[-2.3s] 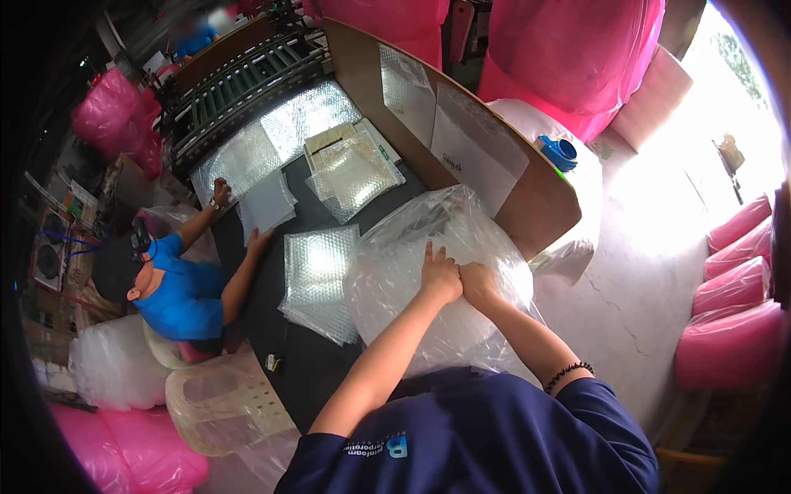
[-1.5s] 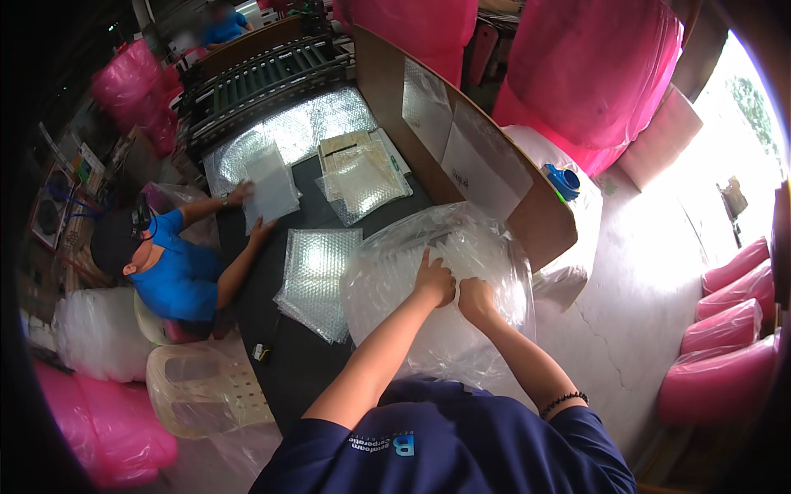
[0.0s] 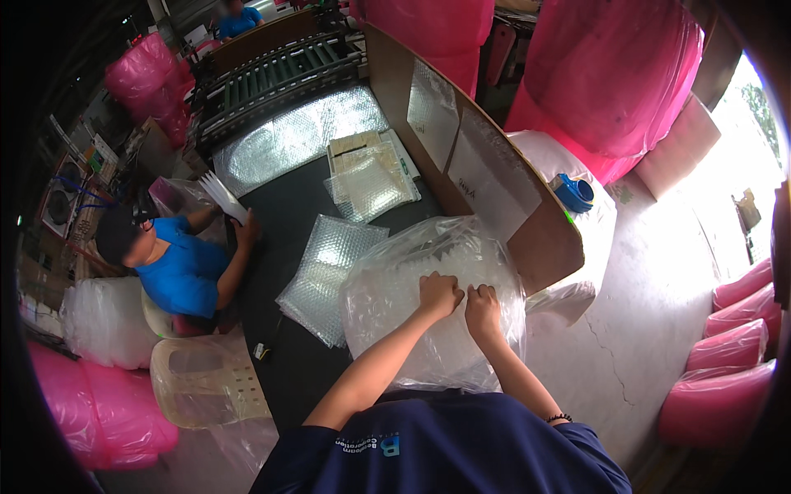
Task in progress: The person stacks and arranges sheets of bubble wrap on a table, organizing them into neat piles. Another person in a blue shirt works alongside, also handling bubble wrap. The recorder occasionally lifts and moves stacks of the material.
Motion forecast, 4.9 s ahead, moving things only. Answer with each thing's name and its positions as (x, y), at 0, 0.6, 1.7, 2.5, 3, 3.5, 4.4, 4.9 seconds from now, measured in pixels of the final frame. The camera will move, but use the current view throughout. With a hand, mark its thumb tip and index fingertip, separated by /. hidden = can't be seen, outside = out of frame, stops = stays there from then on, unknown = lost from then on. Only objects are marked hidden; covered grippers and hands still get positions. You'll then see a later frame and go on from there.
left hand: (459, 292)/(453, 293) (454, 302)/(429, 276) (424, 309)/(425, 307) (414, 319)/(415, 316) (414, 320)/(417, 316) (439, 302)/(447, 274) (444, 314)/(440, 308) (382, 275)/(348, 243)
right hand: (471, 295)/(471, 289) (471, 322)/(470, 307) (453, 332)/(441, 301) (447, 331)/(438, 300) (438, 333)/(428, 304) (439, 330)/(462, 305) (453, 313)/(452, 314) (448, 355)/(467, 325)

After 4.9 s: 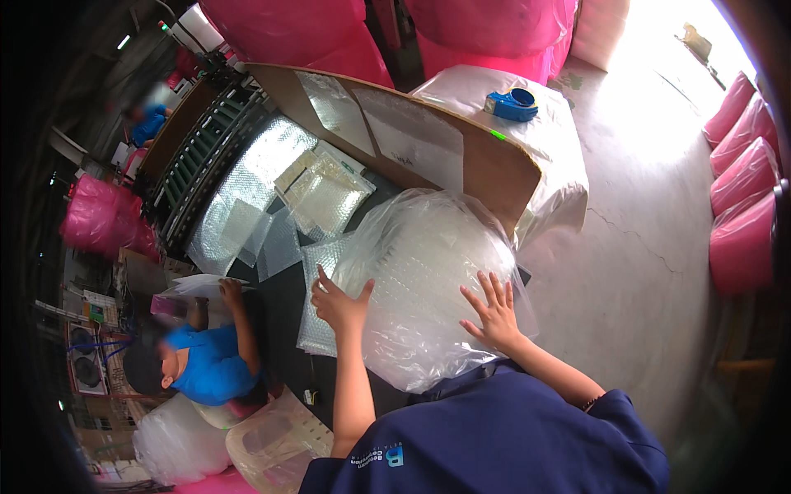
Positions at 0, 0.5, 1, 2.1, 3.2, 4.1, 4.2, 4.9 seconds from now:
clear plastic bag of bubble wrap sheets: (429, 287) (464, 305) (489, 320) (496, 307) (472, 300) (454, 306) (454, 312) (464, 306)
left hand: (366, 281)/(320, 270) (451, 346)/(458, 329) (531, 405)/(546, 382) (532, 227)/(525, 188) (524, 256)/(515, 236) (464, 370)/(395, 375) (465, 387)/(425, 385) (497, 384)/(487, 400)
right hand: (463, 323)/(465, 287) (514, 357)/(517, 329) (524, 352)/(548, 327) (538, 311)/(557, 282) (509, 298)/(527, 272) unknown

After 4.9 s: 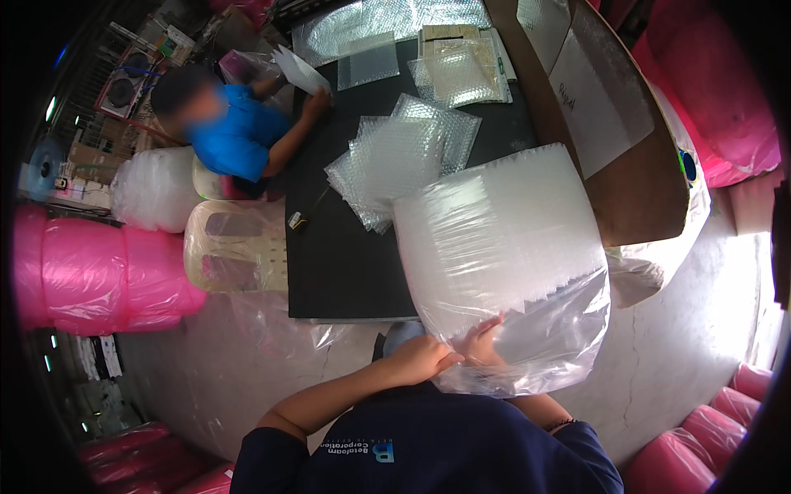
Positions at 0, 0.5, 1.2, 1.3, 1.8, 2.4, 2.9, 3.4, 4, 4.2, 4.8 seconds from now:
clear plastic bag of bubble wrap sheets: (502, 266) (497, 263) (509, 264) (511, 264) (504, 258) (503, 249) (506, 246) (500, 257) (467, 250) (498, 260) (484, 265)
left hand: (461, 360)/(439, 363) (465, 369)/(442, 377) (495, 247)/(498, 223) (504, 240)/(511, 207) (528, 278)/(544, 240) (498, 190)/(501, 162) (390, 279)/(382, 263) (353, 246)/(379, 226) (362, 251)/(386, 239) (345, 251)/(362, 236) (489, 302)/(485, 299)
right hand: (443, 333)/(486, 320) (422, 336)/(440, 331) (495, 318)/(516, 301) (499, 313)/(514, 296) (492, 312)/(493, 289) (499, 321)/(501, 305) (605, 317)/(600, 300) (593, 237)/(609, 220) (569, 253)/(572, 260) (572, 210)/(559, 214) (535, 288)/(530, 257)

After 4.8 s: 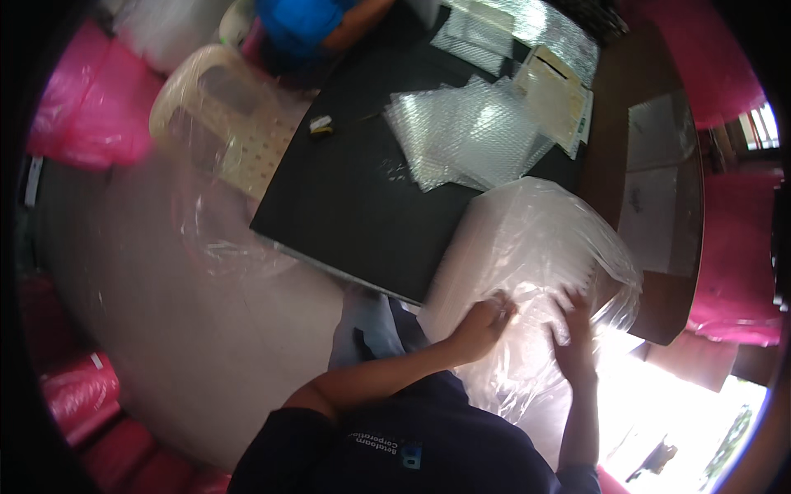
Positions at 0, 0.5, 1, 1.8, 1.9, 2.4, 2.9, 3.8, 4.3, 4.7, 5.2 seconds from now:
clear plastic bag of bubble wrap sheets: (525, 290) (536, 312) (556, 312) (543, 312) (537, 310) (528, 302) (534, 306) (558, 315) (569, 305) (555, 294) (555, 294)
bubble wrap sheet: hidden hidden hidden hidden hidden (484, 137) (484, 137) (477, 159) (413, 204) (404, 221) (363, 239)
bubble wrap sheet: hidden hidden hidden hidden hidden hidden hidden hidden (470, 151) (470, 151) (438, 175)
left hand: (523, 327)/(510, 319) (635, 457)/(654, 432) (493, 275)/(468, 248) (449, 291)/(455, 298) (444, 291)/(446, 293) (469, 334)/(453, 333) (463, 327)/(451, 331) (447, 211)/(424, 196) (384, 225)/(363, 203) (379, 221)/(387, 169) (330, 243)/(344, 214)
right hand: (558, 331)/(565, 304) (537, 331)/(529, 305) (547, 327)/(557, 290) (527, 350)/(522, 331) (535, 357)/(532, 337) (490, 339)/(483, 321) (476, 327)/(471, 315) (559, 342)/(561, 322) (560, 403)/(591, 405) (489, 307)/(513, 284) (444, 147)/(444, 121)

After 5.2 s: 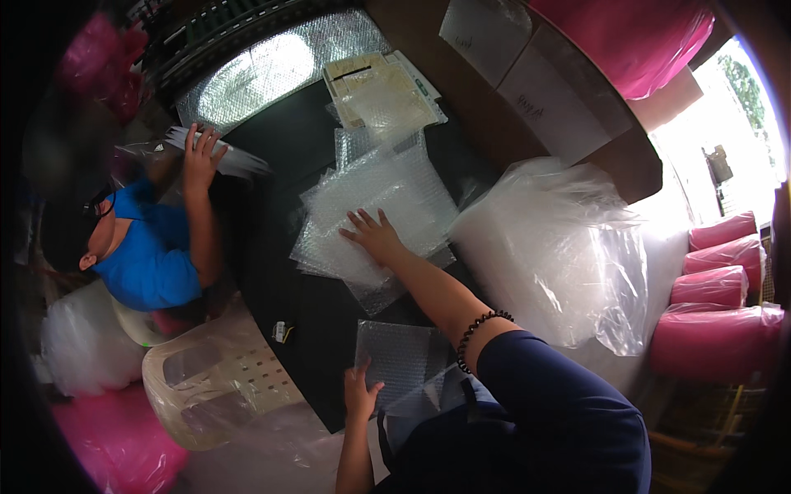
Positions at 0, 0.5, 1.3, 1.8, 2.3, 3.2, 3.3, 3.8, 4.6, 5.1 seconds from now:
clear plastic bag of bubble wrap sheets: (550, 253) (550, 253) (546, 259) (546, 262) (543, 253) (572, 246) (569, 248) (570, 248) (540, 265) (525, 270)
bubble wrap sheet: (402, 364) (396, 359) (388, 340) stops
bubble wrap sheet: (383, 257) (389, 271) (401, 275) stops
left hand: (382, 382)/(367, 358) (378, 380)/(364, 362) (559, 253)/(551, 255) (598, 266)/(575, 254) (509, 242)/(487, 221) (510, 213)/(511, 192) (511, 216)/(512, 196) (505, 207)/(503, 190) (496, 245)/(497, 250) (510, 234)/(508, 219)
right hand: (366, 241)/(343, 225) (392, 262)/(389, 222) (597, 251)/(588, 252) (507, 237)/(510, 234) (505, 235)/(505, 234) (508, 223)/(506, 216) (513, 224)/(509, 221) (527, 219)/(522, 215) (542, 197)/(537, 187) (543, 205)/(538, 198)

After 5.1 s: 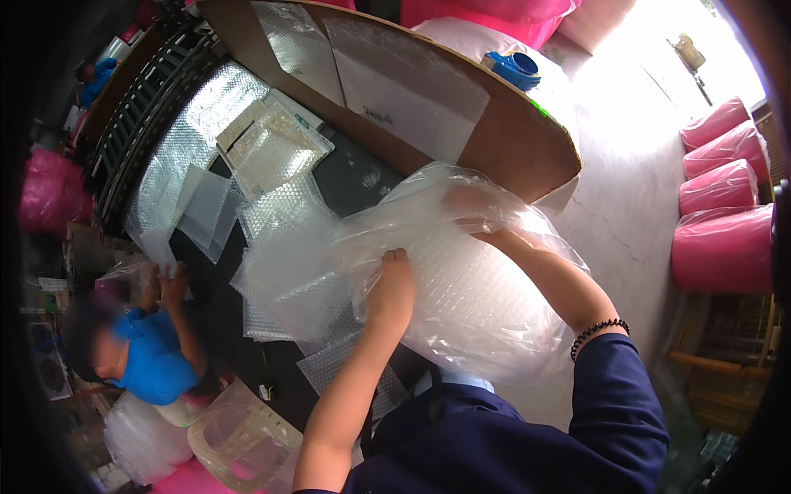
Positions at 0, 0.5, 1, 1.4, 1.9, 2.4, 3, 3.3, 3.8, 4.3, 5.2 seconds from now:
clear plastic bag of bubble wrap sheets: (463, 278) (461, 275) (463, 276) (460, 280) (377, 292) stops
bubble wrap sheet: (344, 370) (344, 370) (344, 370) (344, 370) (344, 370) (352, 391) (328, 385) (299, 384) (294, 383) (295, 376) (298, 374)
bubble wrap sheet: hidden hidden hidden hidden (281, 230) (354, 166) (256, 336) (341, 374) (352, 380) (346, 391) (355, 393)
bubble wrap sheet: (329, 328) (329, 328) (329, 328) (329, 328) (329, 328) (329, 328) (329, 328) (329, 328) (329, 328) (329, 330) (279, 288)
left hand: (405, 269)/(400, 253) (391, 266)/(395, 247) (407, 263)/(390, 241) (394, 263)/(387, 244) (392, 386)/(392, 362) (346, 380)/(329, 370) (309, 392)/(296, 383) (276, 420)/(281, 411) (338, 401)/(316, 413) (330, 412)/(310, 411) (323, 412)/(317, 407)
right hand: (451, 209)/(447, 201) (446, 213)/(440, 201) (435, 204)/(429, 186) (405, 242)/(398, 206) (431, 373)/(405, 352) (346, 226)/(356, 176) (217, 336)/(220, 334) (316, 418)/(314, 412) (295, 283)/(298, 248) (315, 324)/(295, 296) (307, 275)/(308, 260)

